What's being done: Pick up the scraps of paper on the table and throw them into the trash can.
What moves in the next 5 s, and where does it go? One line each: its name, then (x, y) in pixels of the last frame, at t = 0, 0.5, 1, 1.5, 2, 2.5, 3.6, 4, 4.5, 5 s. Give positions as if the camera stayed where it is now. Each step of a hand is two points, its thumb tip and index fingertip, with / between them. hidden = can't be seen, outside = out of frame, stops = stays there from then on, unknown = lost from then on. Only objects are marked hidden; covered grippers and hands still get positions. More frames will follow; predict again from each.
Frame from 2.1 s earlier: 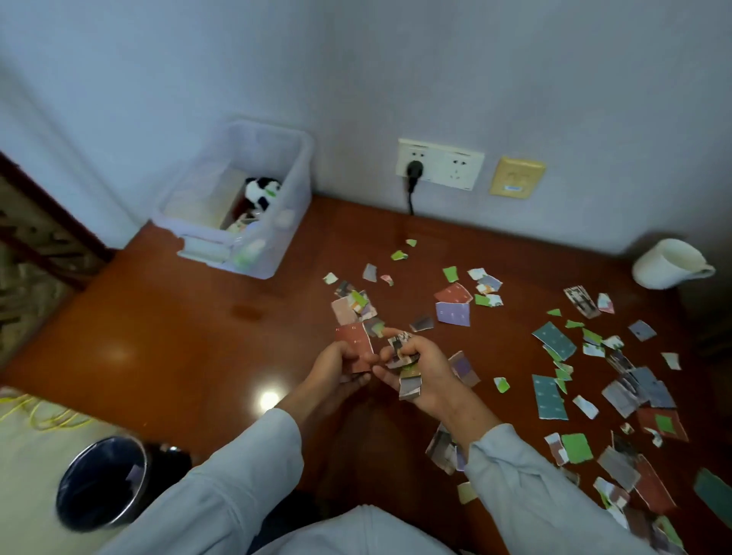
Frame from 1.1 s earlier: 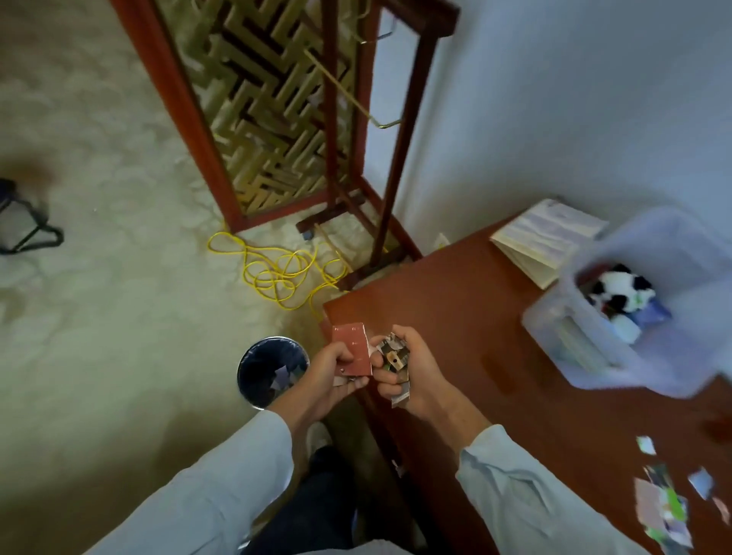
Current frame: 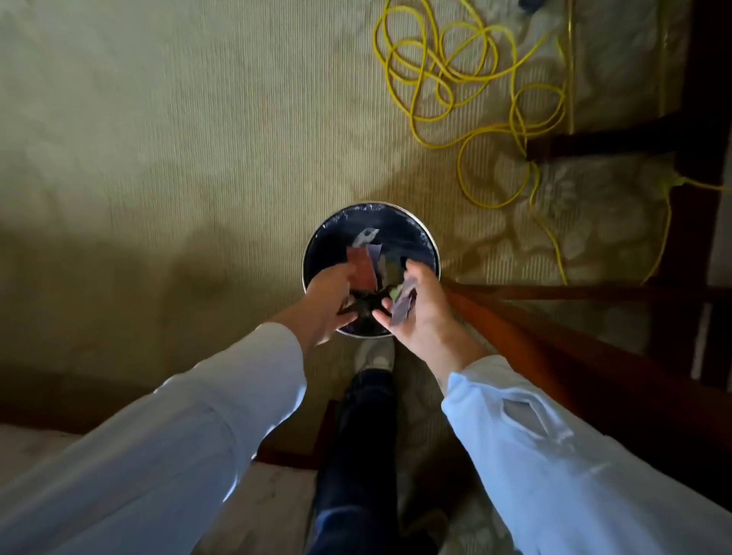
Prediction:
bunch of paper scraps with red dotted piece: (363, 268) (391, 279) hidden hidden hidden hidden hidden hidden hidden hidden
bunch of mixed printed paper scraps: (401, 298) (384, 296) hidden hidden hidden hidden hidden hidden hidden hidden
left hand: (360, 274)/(367, 275) (356, 287)/(358, 286) outside unknown
right hand: (398, 265)/(387, 271) (430, 291)/(420, 295) outside unknown

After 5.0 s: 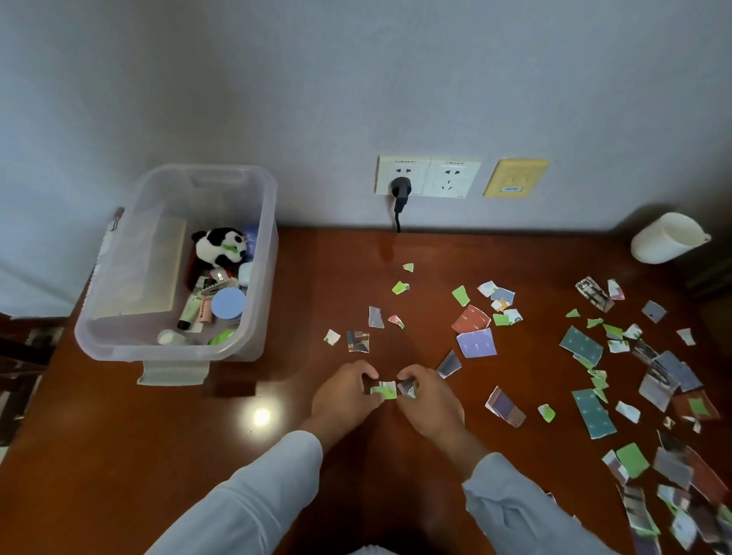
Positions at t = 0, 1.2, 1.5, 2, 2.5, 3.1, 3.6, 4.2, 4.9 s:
bunch of pink and purple paper scraps: (371, 387) (363, 377) (340, 379) (354, 336) (358, 340) (330, 336) (336, 336) (346, 333) (390, 283)
bunch of red and green paper scraps: (406, 388) (389, 392) (393, 366) (387, 321) (374, 313) (380, 349) (394, 322) (397, 320) (436, 303)
left hand: (382, 391)/(377, 376) (362, 385)/(356, 380) (339, 371)/(348, 368) (366, 337)/(356, 324) (364, 341)/(352, 333) (327, 338)/(330, 325) (343, 333)/(337, 337) (351, 317)/(356, 309) (400, 284)/(398, 273)
right hand: (400, 392)/(397, 378) (396, 396)/(384, 385) (392, 371)/(381, 357) (377, 321)/(383, 319) (367, 313)/(377, 318) (362, 342)/(361, 330) (387, 324)/(388, 320) (392, 314)/(393, 311) (426, 285)/(434, 284)

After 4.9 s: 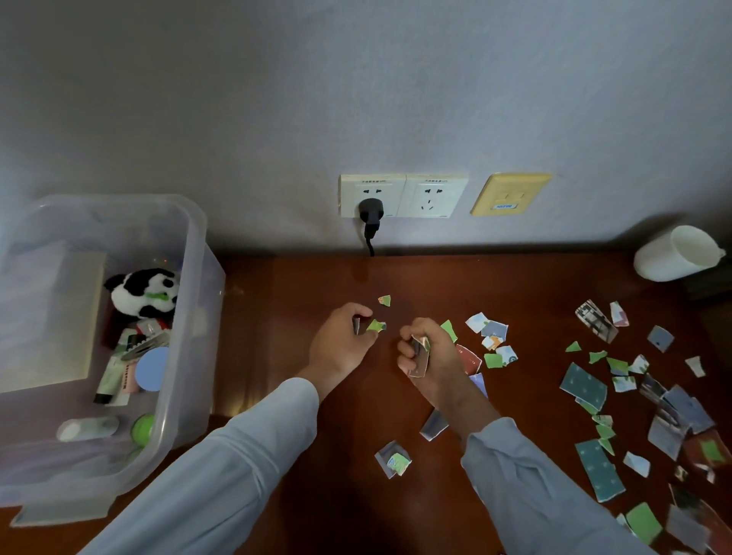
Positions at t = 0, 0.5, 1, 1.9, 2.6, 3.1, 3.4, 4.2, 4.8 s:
bunch of pink and purple paper scraps: (364, 326) (370, 324) (372, 332) (414, 341) (450, 385) (439, 371) (418, 357) (404, 389) (306, 499)
bunch of red and green paper scraps: (419, 355) (392, 301) (391, 306) (450, 330) (486, 354) (511, 375) (462, 358) (487, 419) (386, 501)
left hand: (376, 328)/(372, 312) (379, 319)/(372, 321) (380, 327)/(371, 328) (435, 352)/(430, 330) (476, 396)/(459, 372) (447, 382)/(446, 381) (427, 366)/(429, 355) (415, 398)/(429, 379) (316, 521)/(329, 467)
right hand: (406, 331)/(416, 334) (389, 304)/(391, 291) (382, 303)/(388, 313) (438, 335)/(450, 317) (479, 339)/(480, 343) (505, 363)/(505, 356) (452, 358)/(475, 345) (487, 400)/(485, 398) (391, 484)/(384, 465)

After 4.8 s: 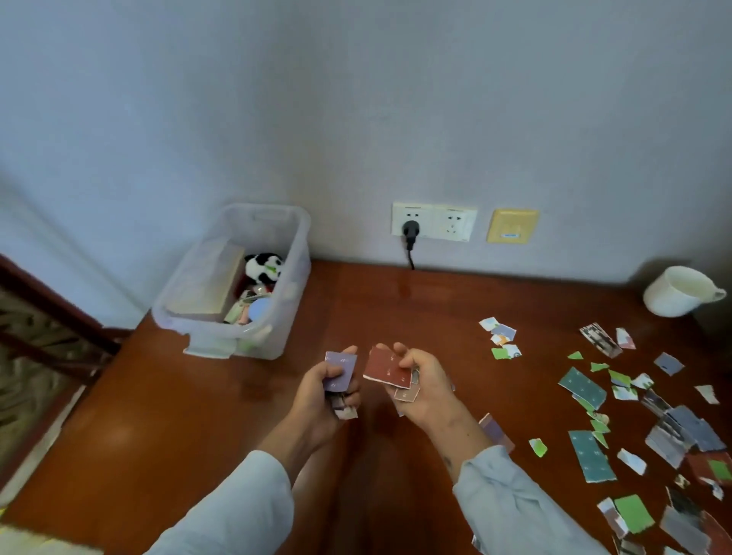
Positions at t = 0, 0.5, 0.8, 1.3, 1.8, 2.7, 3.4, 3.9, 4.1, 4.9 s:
bunch of pink and purple paper scraps: (340, 378) (197, 437) (74, 481) outside outside outside hidden hidden hidden hidden
bunch of red and green paper scraps: (390, 372) (235, 410) (117, 445) outside outside outside hidden hidden hidden hidden
left hand: (345, 374)/(358, 354) (197, 430)/(202, 399) (63, 471)/(79, 442) outside outside outside outside (85, 516)/(146, 494) (193, 450)/(235, 447) (435, 495)/(447, 493)
right hand: (395, 369)/(392, 350) (244, 368)/(222, 386) (141, 385)/(106, 424) outside (58, 537)/outside (93, 554)/outside outside (223, 466)/(208, 466) (304, 442)/(291, 436) (504, 518)/(502, 505)

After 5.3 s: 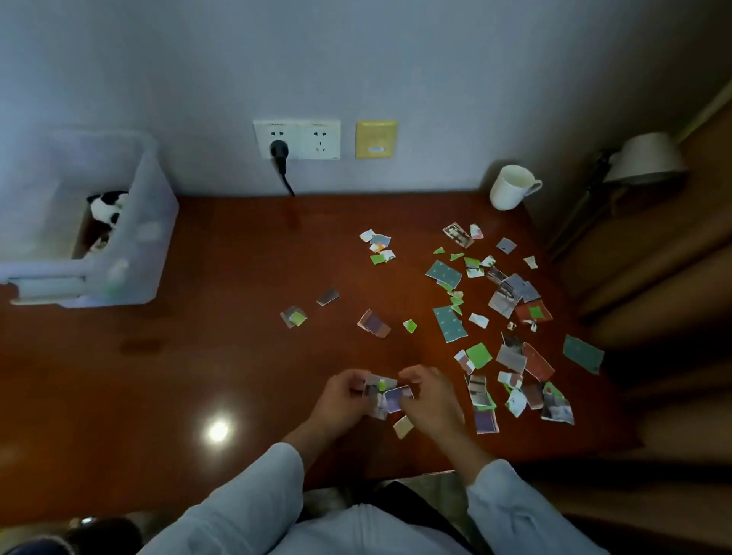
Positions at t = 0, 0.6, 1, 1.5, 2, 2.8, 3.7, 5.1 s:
bunch of gray printed paper scraps: (376, 395) (383, 394) (384, 396) (386, 400) (373, 394) (366, 326) (364, 314) (294, 311)
bunch of purple and tan paper scraps: (397, 398) (401, 394) (405, 393) (411, 399) (417, 405) (414, 319) hidden (327, 293)
left hand: (375, 403)/(374, 385) (383, 389)/(369, 370) (381, 389)/(367, 372) (381, 389)/(372, 382) (366, 388)/(370, 379) (379, 334)/(368, 332) (372, 315)/(368, 319) (300, 309)/(290, 310)
right hand: (397, 393)/(399, 371) (392, 396)/(398, 386) (397, 393)/(397, 381) (407, 383)/(404, 389) (412, 414)/(412, 412) (407, 321)/(414, 317) (398, 317)/(399, 315) (329, 296)/(329, 286)

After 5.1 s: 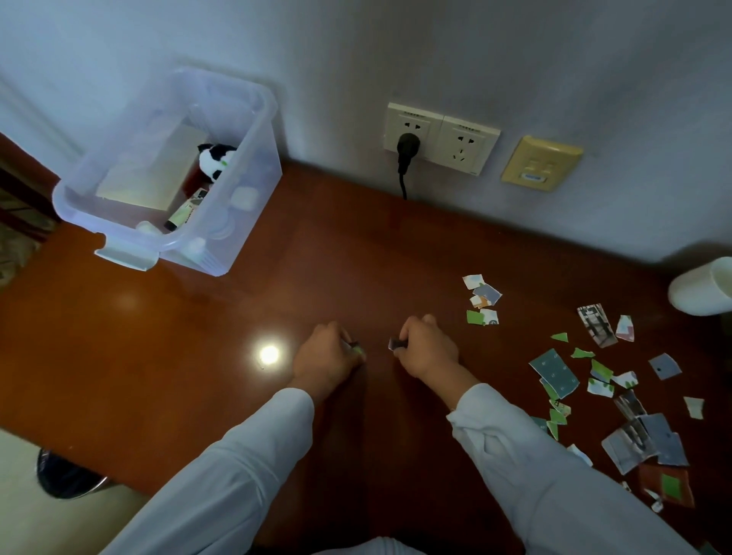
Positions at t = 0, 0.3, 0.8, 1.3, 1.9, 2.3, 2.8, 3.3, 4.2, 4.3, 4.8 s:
bunch of gray printed paper scraps: (353, 348) (355, 359) (299, 438) (67, 489) outside outside (71, 470) (56, 459) hidden hidden hidden
bunch of purple and tan paper scraps: (397, 344) (405, 378) (372, 431) (139, 440) outside (12, 446) (78, 441) (60, 447) hidden hidden hidden
left hand: (360, 349)/(350, 345) (366, 365)/(360, 366) (308, 414)/(303, 406) (61, 444)/(40, 470) outside outside (37, 470)/(67, 461) (33, 476)/(52, 467) outside outside (118, 318)/(138, 316)
right hand: (397, 347)/(401, 333) (400, 368)/(403, 368) (352, 387)/(347, 398) (120, 396)/(105, 421) outside (5, 439)/outside (71, 422)/(80, 432) (70, 442)/(77, 442) outside (10, 487)/(1, 471) (197, 346)/(199, 322)

